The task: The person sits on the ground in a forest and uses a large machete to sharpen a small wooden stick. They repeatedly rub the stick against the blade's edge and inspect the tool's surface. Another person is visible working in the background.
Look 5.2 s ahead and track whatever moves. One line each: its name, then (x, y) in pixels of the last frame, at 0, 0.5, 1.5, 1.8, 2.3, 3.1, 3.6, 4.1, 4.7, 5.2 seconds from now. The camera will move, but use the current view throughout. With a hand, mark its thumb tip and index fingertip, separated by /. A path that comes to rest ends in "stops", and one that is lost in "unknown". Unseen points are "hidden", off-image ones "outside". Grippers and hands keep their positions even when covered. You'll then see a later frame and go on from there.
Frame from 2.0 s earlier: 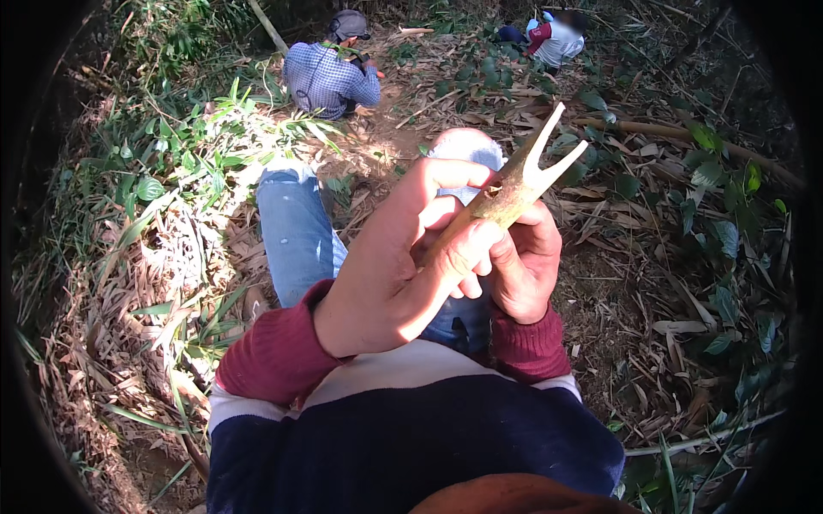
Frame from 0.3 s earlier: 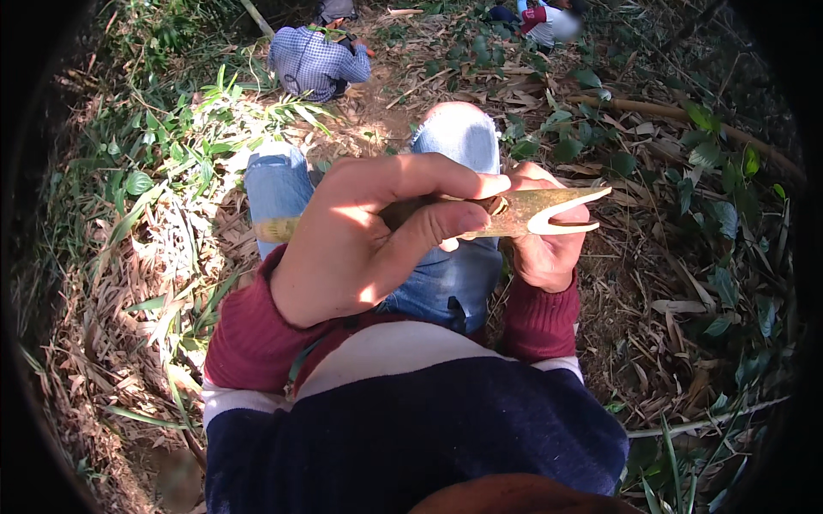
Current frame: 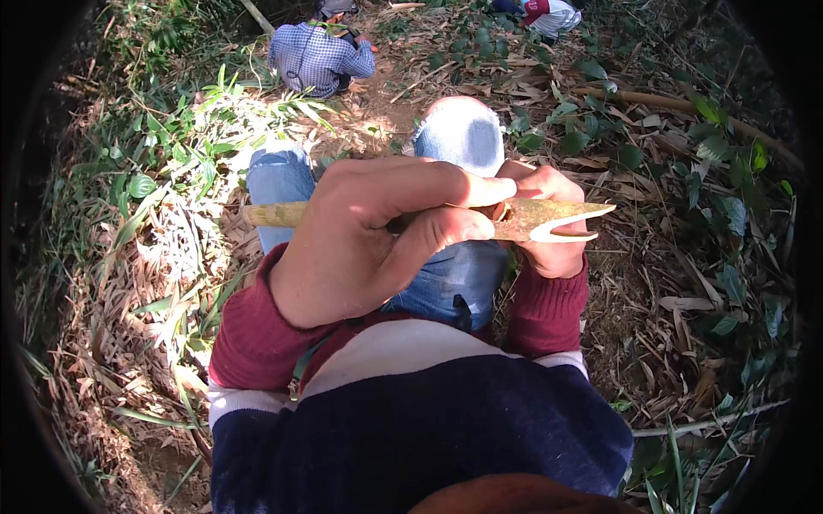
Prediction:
forked bamboo tube: (450, 216) (505, 226) (490, 198) (436, 127) (334, 215) (330, 220) stops
thin flat bamboo stick: hidden hidden hidden (507, 155) (559, 162) (516, 150) (477, 149) (458, 155) (439, 156) (463, 147)
left hand: (456, 214)/(479, 185) (484, 237)/(503, 188) (484, 212)/(513, 161) (386, 134)/(384, 77) (330, 220)/(325, 207) (361, 199)/(363, 174) (456, 187)/(475, 202) (454, 177)/(471, 188) (442, 172)/(464, 184) (461, 203)/(457, 201)
right hand: (509, 241)/(505, 203) (516, 220)/(507, 208) (510, 214)/(513, 179) (514, 173)/(518, 157) (576, 146)/(563, 127) (556, 119)/(537, 111) (532, 149)/(533, 149) (473, 223)/(483, 223) (476, 219)/(479, 219) (470, 217)/(475, 210)

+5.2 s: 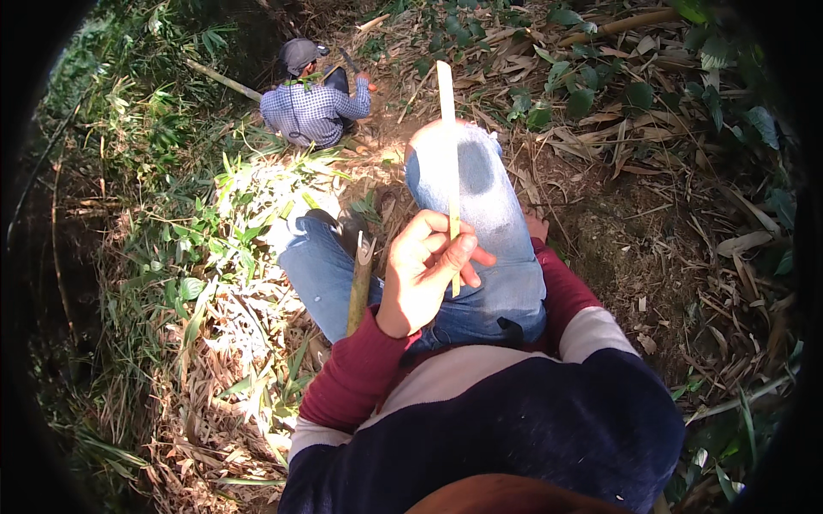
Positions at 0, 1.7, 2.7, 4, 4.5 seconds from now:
thin flat bamboo stick: (453, 177) (376, 182) (393, 189) hidden (340, 247)
machete with holes in the blade: hidden (552, 180) (625, 98) (332, 292) outside
left hand: (469, 238)/(467, 235) (384, 208)/(403, 199) (385, 213)/(404, 192) (371, 264)/(392, 270) (342, 271)/(374, 275)
right hand: (510, 212)/(513, 203) (561, 181)/(551, 178) (601, 128)/(597, 137) (400, 326)/(382, 204) (526, 25)/(534, 36)

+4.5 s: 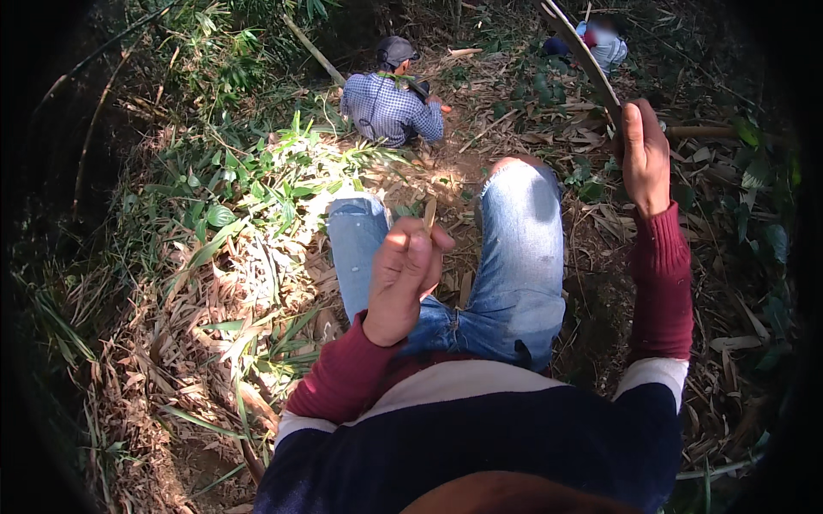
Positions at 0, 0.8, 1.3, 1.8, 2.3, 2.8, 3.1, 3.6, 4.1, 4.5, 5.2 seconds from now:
thin flat bamboo stick: (428, 218) (461, 208) (436, 214) (437, 224) (439, 233) (440, 242) (448, 226) (459, 202) stops
machete with holes in the blade: (594, 75) (426, 273) (573, 124) (419, 284) (414, 283) (547, 118) (423, 270) (410, 268) (412, 270) (414, 275) (433, 256)
left hand: (426, 238)/(444, 254) (460, 250)/(482, 237) (425, 220)/(454, 232) (450, 253)/(465, 264) (459, 257)/(473, 268) (430, 217)/(459, 248) (440, 243)/(461, 269) (457, 242)/(477, 270) (473, 239)/(490, 269) (453, 233)/(470, 265) (429, 245)/(459, 259)
right hand: (618, 107)/(617, 116) (475, 331)/(500, 214) (618, 167)/(585, 158) (463, 332)/(490, 208) (453, 317)/(482, 214) (585, 179)/(593, 143) (470, 324)/(510, 204) (454, 326)/(495, 213) (457, 325)/(499, 214) (461, 300)/(502, 208) (485, 311)/(523, 198)

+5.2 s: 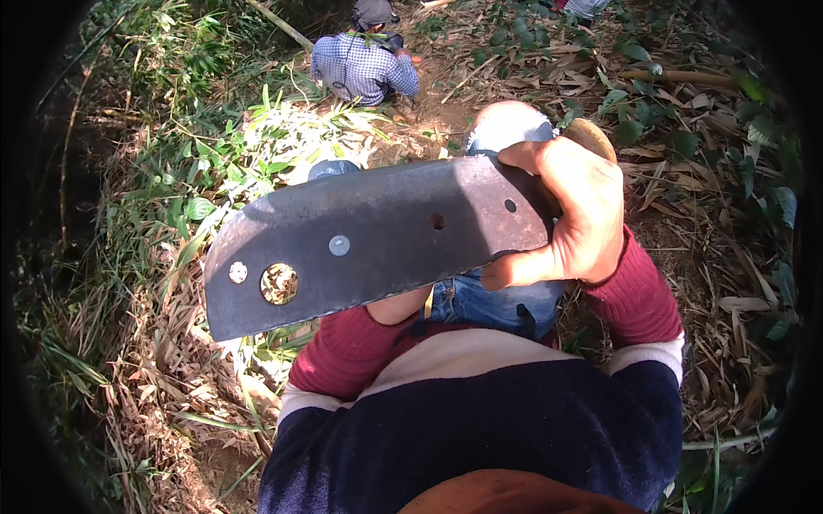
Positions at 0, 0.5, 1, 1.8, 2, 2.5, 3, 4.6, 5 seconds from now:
thin flat bamboo stick: (450, 160) (450, 158) hidden hidden hidden (449, 166) (400, 215) (437, 181) (447, 178)
machete with holes in the blade: (418, 227) (403, 237) (400, 227) (405, 233) (390, 248) (407, 251) (557, 11) (548, 29) (426, 221)
left hand: (414, 211)/(451, 223) (436, 217)/(467, 225) (444, 224)/(464, 226) (405, 206)/(447, 170) (405, 203)/(454, 172) (412, 207)/(444, 191) (386, 207)/(421, 219) (436, 210)/(455, 191) (450, 200)/(472, 187)
right hand: (484, 288)/(521, 152) (457, 284)/(497, 168) (456, 272)/(491, 157) (474, 293)/(514, 147) (452, 300)/(490, 168) (488, 303)/(502, 168) (572, 37)/(615, 44) (577, 60)/(592, 77) (515, 270)/(543, 144)

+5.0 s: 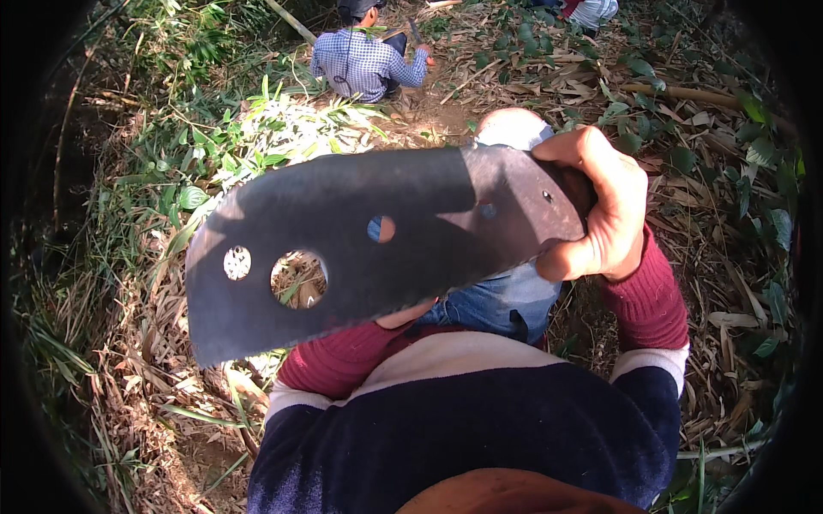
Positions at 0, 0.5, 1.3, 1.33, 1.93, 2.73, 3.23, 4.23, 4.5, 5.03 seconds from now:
thin flat bamboo stick: (451, 181) (466, 177) (481, 245) (453, 216) (446, 215) (438, 215) (436, 209) (432, 198) (435, 204) (442, 217)
machete with holes in the blade: (431, 225) (422, 265) (537, 37) (552, 33) (423, 216) (438, 109) (428, 213) (523, 41) (427, 152) (412, 269)
left hand: (454, 205)/(475, 193) (474, 197)/(500, 183) (451, 237)/(481, 243) (438, 221)/(470, 230) (401, 185)/(435, 174) (419, 231)/(438, 195) (411, 194)/(425, 167) (430, 220)/(450, 222) (427, 195)/(451, 194) (444, 192)/(477, 211)
right hand: (519, 279)/(552, 155) (483, 319)/(528, 196) (547, 72)/(592, 74) (568, 63)/(603, 72) (503, 281)/(538, 145) (512, 145)/(555, 97) (520, 286)/(545, 160) (566, 93)/(587, 110) (549, 233)/(566, 151) (493, 338)/(518, 187)

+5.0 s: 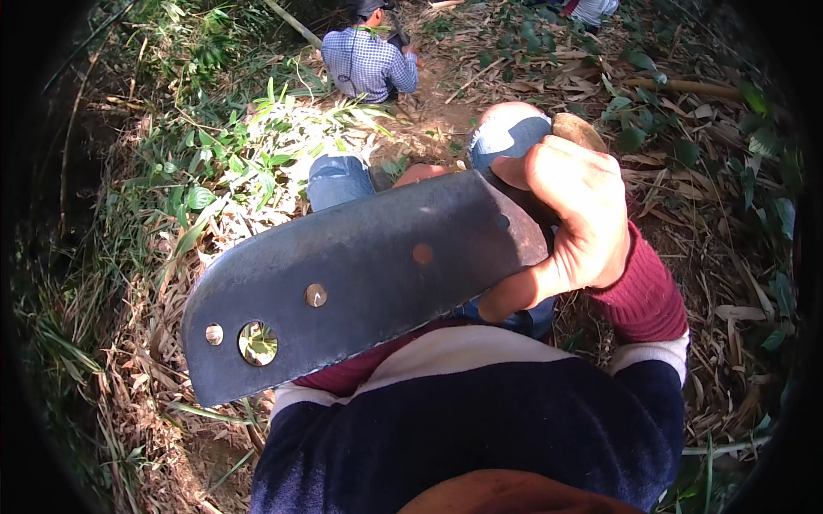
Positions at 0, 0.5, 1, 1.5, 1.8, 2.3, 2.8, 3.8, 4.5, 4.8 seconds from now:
thin flat bamboo stick: (440, 206) (446, 218) (451, 167) (461, 169) (442, 166) (412, 161) (434, 158) (393, 185) (414, 167) hidden
machete with holes in the blade: (411, 257) (478, 69) (416, 252) (410, 269) (410, 275) (562, 28) (394, 251) (503, 32) (365, 267) (356, 279)
left hand: (443, 183)/(475, 201) (431, 217)/(444, 207) (422, 185)/(444, 182) (442, 180)/(483, 184) (399, 205)/(434, 177) (412, 183)/(430, 181) (390, 182)/(422, 159) (389, 199)/(402, 182) (423, 196)/(443, 177) (425, 190)/(447, 180)
right hand: (493, 326)/(514, 175) (528, 118)/(571, 105) (507, 316)/(518, 163) (503, 333)/(509, 173) (514, 306)/(522, 167) (591, 57)/(595, 88) (501, 309)/(491, 145) (551, 70)/(588, 74) (485, 318)/(434, 143) (484, 333)/(423, 151)

